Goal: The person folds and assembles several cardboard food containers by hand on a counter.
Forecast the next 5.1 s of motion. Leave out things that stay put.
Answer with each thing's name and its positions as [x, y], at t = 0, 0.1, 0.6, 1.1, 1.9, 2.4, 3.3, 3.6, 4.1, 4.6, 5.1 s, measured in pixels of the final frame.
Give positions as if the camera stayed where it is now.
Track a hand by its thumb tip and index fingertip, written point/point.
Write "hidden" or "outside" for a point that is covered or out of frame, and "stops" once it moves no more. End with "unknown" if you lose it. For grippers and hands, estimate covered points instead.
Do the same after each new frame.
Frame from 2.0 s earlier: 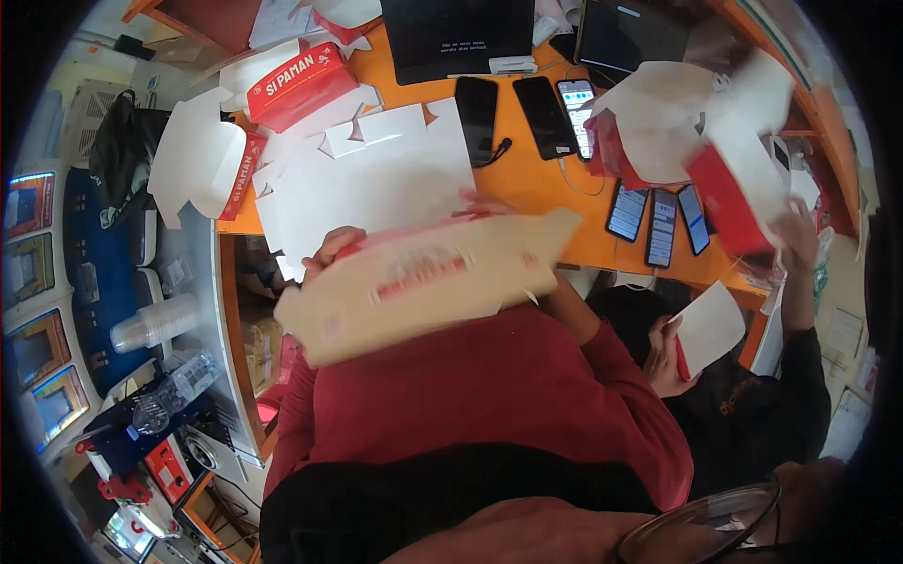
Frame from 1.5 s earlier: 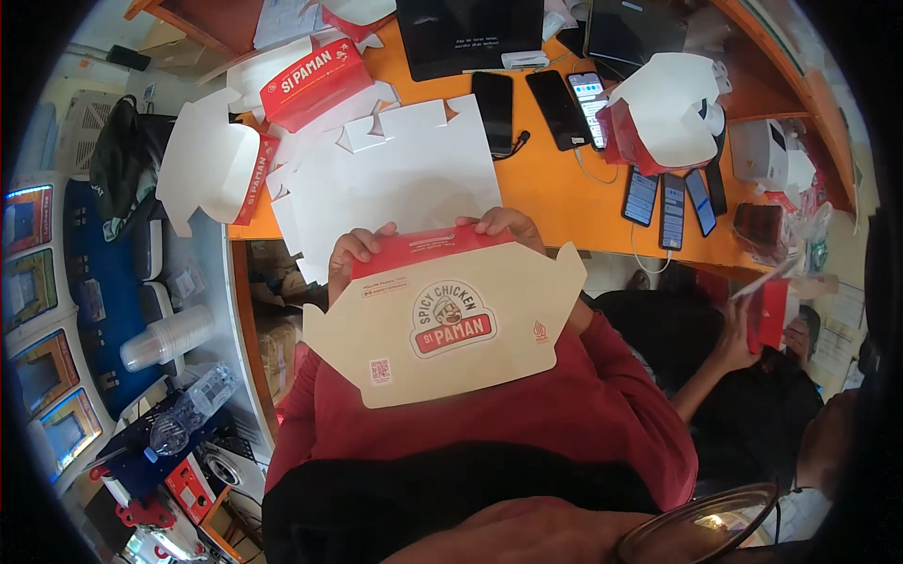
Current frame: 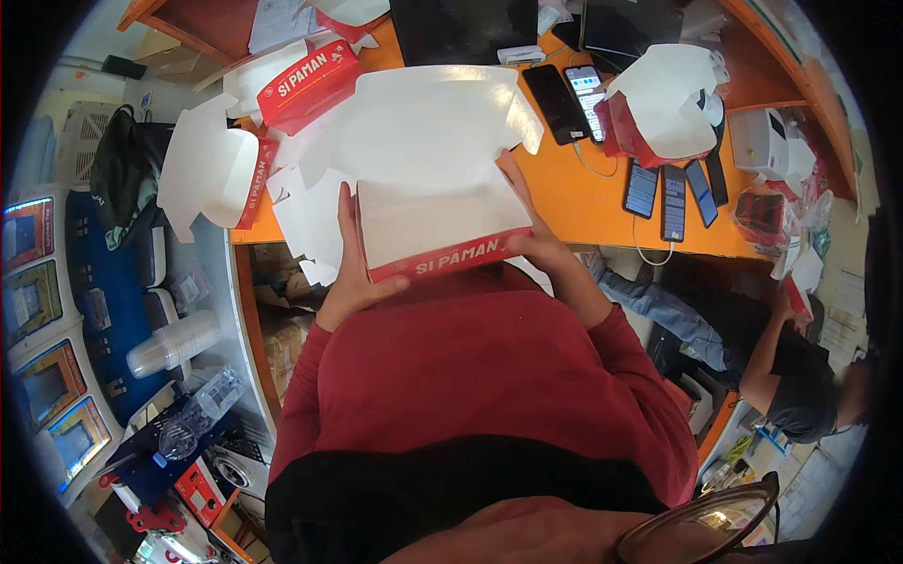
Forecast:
red and white cardboard food box: [440, 197] [441, 189] [514, 155] [593, 174] stops
red and white cardboard food box: [310, 211] [310, 211] [310, 211] [310, 211] [376, 179] [378, 191] [393, 203] [353, 203] [357, 203] [430, 194] [417, 203]
left hand: [407, 278]/[341, 186] [412, 276]/[337, 181] [450, 252]/[405, 168] [432, 254]/[435, 224] [421, 223]/[419, 218] [379, 211]/[391, 217] [392, 270]/[407, 256] [328, 205]/[355, 181] [394, 217]/[416, 219] [402, 259]/[412, 257] [430, 279]/[434, 251]
right hand: [513, 239]/[507, 157] [511, 249]/[517, 151] [495, 233]/[488, 224] [497, 221]/[498, 192] [478, 220]/[480, 189] [445, 197]/[455, 159] [494, 128]/[468, 109] [439, 314]/[400, 269] [412, 228]/[402, 189] [459, 200]/[457, 164] [452, 234]/[453, 236]

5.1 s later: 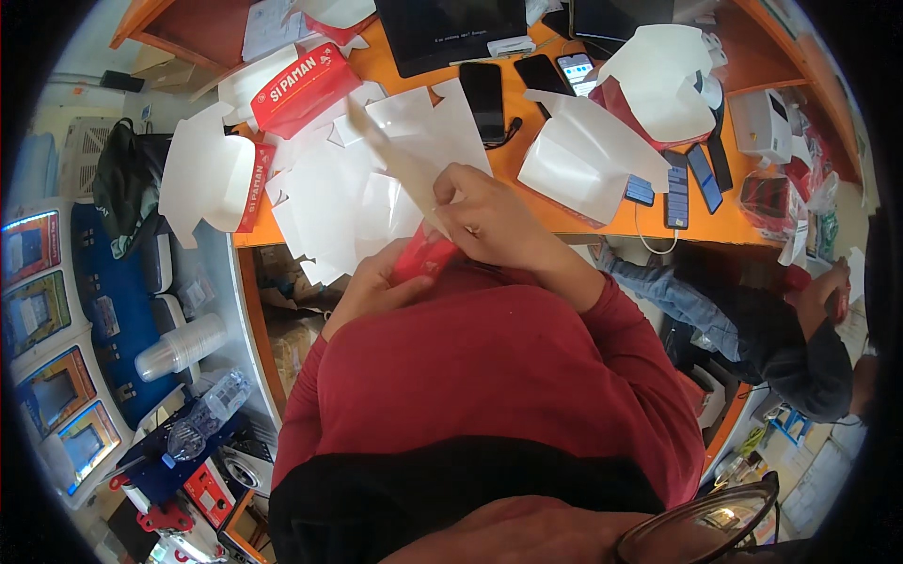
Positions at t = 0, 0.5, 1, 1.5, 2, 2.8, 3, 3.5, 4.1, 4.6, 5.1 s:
red and white cardboard food box: [402, 197] [376, 208] [381, 220] [405, 233] [409, 202] [403, 219] [403, 218] [401, 214] [391, 241] [406, 277] [403, 207]
left hand: [425, 274]/[429, 246] [412, 253]/[415, 235] [316, 203]/[303, 181] [333, 222]/[331, 225] [338, 284]/[310, 200] [377, 266]/[344, 205] [376, 261]/[343, 204] [358, 269]/[323, 211] [318, 249]/[331, 237] [323, 258]/[341, 249] [348, 282]/[356, 252]
right hand: [444, 228]/[444, 230] [424, 228]/[428, 189] [446, 237]/[448, 152] [453, 234]/[450, 184] [472, 184]/[451, 169] [448, 283]/[469, 186] [451, 268]/[469, 188] [494, 204]/[460, 196] [468, 209]/[449, 205] [463, 223]/[446, 214] [470, 256]/[463, 190]

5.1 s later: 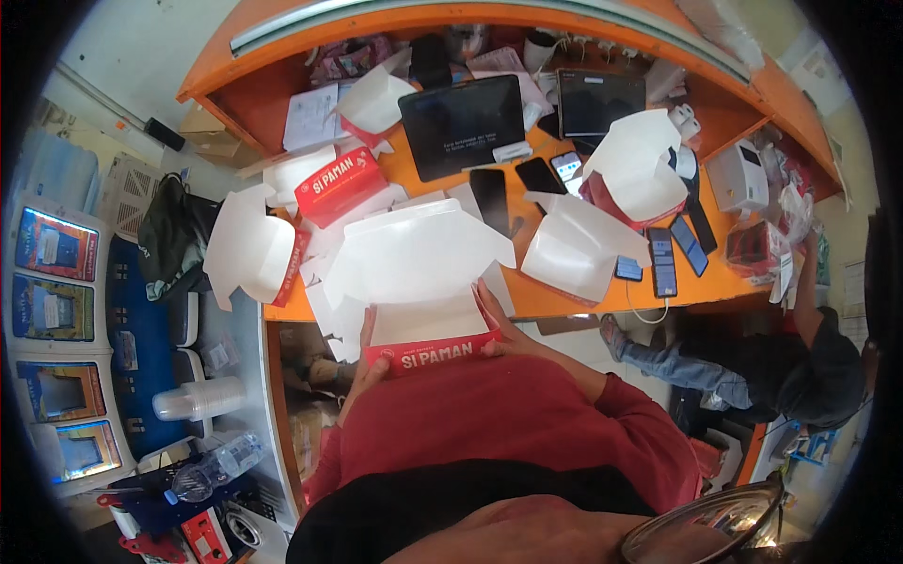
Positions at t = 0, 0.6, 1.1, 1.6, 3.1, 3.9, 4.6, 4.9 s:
red and white cardboard food box: [426, 293] [485, 263] [584, 249] [580, 239] stops
red and white cardboard food box: [330, 303] [330, 303] [330, 303] [410, 268] [374, 293] [345, 294] [381, 270] [404, 287]
left hand: [376, 355]/[381, 333] [457, 339]/[395, 238] [486, 319]/[495, 257] [448, 309]/[447, 306] [405, 339]/[410, 337] [360, 292]/[376, 300] [405, 333]/[411, 334] [389, 352]/[400, 358]
right hand: [482, 333]/[475, 280] [517, 339]/[535, 261] [595, 304]/[609, 278] [558, 302]/[561, 277] [447, 224]/[437, 215] [395, 321]/[379, 300] [438, 270]/[426, 242] [458, 282]/[455, 252]

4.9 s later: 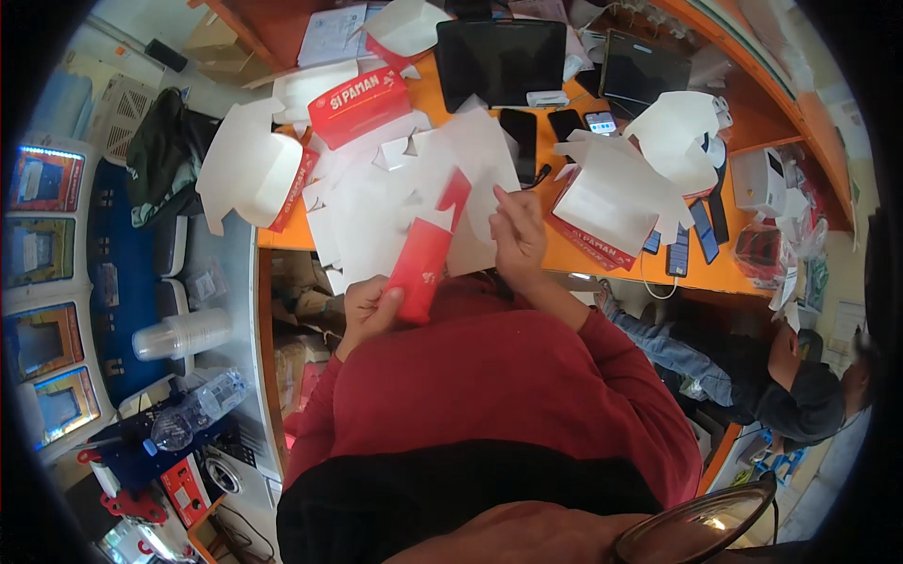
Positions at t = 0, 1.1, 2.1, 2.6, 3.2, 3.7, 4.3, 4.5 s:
red and white cardboard food box: [430, 219] [400, 225] [428, 258] [427, 262] [416, 253] [401, 263] [420, 239] [420, 217]
left hand: [400, 290]/[411, 297] [443, 276]/[442, 244] [377, 243]/[377, 253] [375, 254]/[359, 271] [369, 247]/[364, 257] [352, 246]/[340, 256] [345, 230]/[367, 228] [324, 242]/[332, 200]
right hand: [485, 220]/[487, 188] [448, 244]/[462, 200] [474, 256]/[478, 214] [465, 267]/[469, 213] [445, 258]/[454, 212] [435, 266]/[448, 216] [473, 231]/[473, 195] [487, 210]/[472, 187]

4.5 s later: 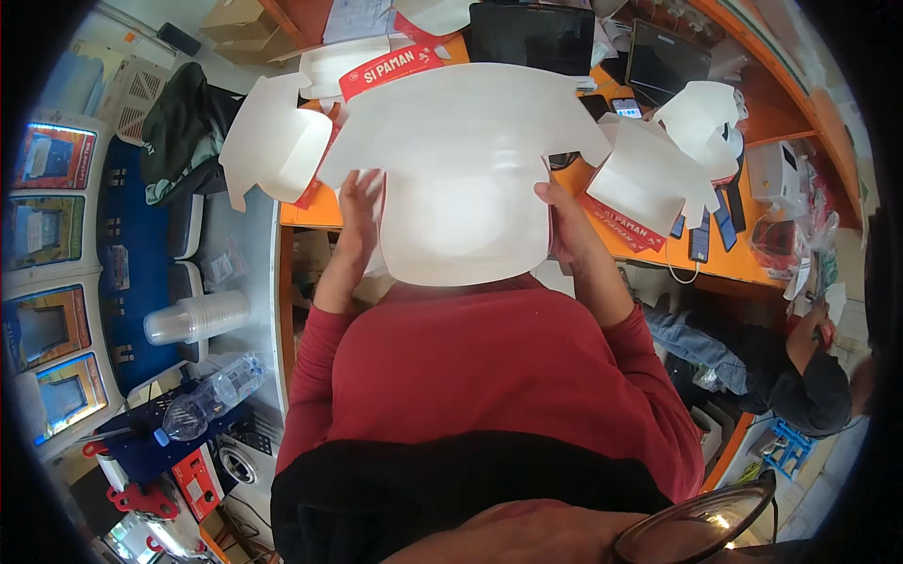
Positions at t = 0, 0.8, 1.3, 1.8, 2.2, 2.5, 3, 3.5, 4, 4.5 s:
red and white cardboard food box: [463, 190] [477, 241] [500, 208] [544, 178] [614, 179] [750, 160] [698, 119] stops
red and white cardboard food box: [473, 144] [473, 144] [473, 144] [473, 144] [473, 144] [473, 144] [473, 144] [526, 156] [492, 166] [466, 175]
left hand: [369, 207]/[372, 170] [408, 209]/[420, 215] [464, 260]/[442, 182] [507, 248]/[463, 139] [576, 219]/[550, 100] [597, 226]/[589, 131] [511, 251]/[523, 218] [508, 228]/[504, 223] [464, 192]/[464, 200] [457, 180]/[458, 185]
right hand: [536, 183]/[515, 164] [550, 222]/[531, 214] [566, 270]/[555, 209] [613, 254]/[621, 185] [627, 263]/[644, 230] [755, 231]/[758, 224] [566, 233]/[560, 228] [542, 235]/[538, 227] [522, 255]/[510, 223] [488, 265]/[482, 232]

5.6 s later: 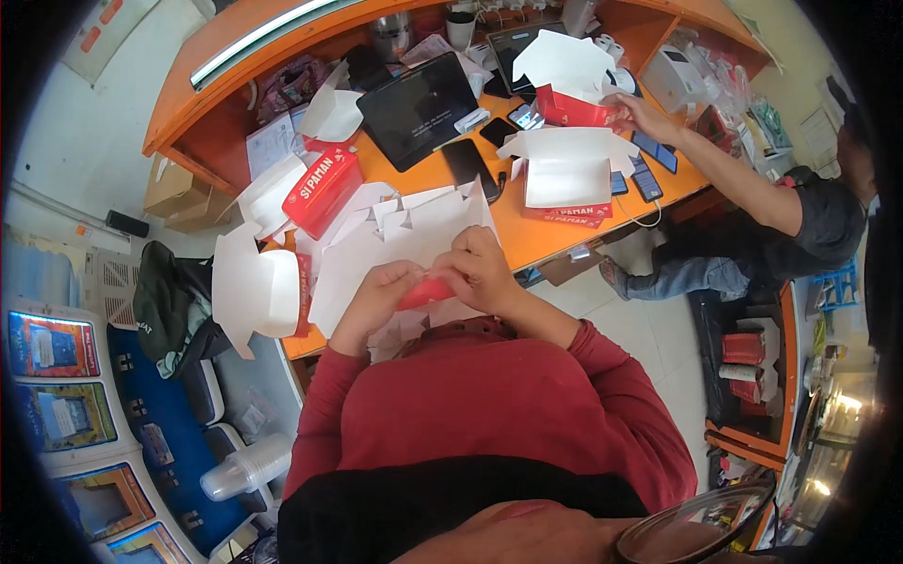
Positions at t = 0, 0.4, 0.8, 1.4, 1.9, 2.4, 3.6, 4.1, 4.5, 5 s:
red and white cardboard food box: [398, 257] [391, 271] [415, 278] [377, 253] [394, 242] [388, 274] [413, 263] [409, 271] [435, 248] [448, 236]
left hand: [418, 273]/[428, 279] [417, 285]/[426, 293] [437, 322]/[441, 321] [414, 245]/[439, 248] [431, 270]/[444, 259] [442, 312]/[447, 309] [352, 256]/[354, 244] [388, 297]/[380, 305] [411, 351]/[355, 247] [440, 328]/[356, 244]
right hand: [439, 274]/[443, 267] [430, 303]/[428, 295] [482, 203]/[470, 186] [454, 294]/[442, 260] [475, 264]/[461, 227] [471, 292]/[462, 269] [477, 281]/[483, 228] [477, 297]/[481, 254] [508, 245]/[498, 226] [504, 304]/[522, 212]

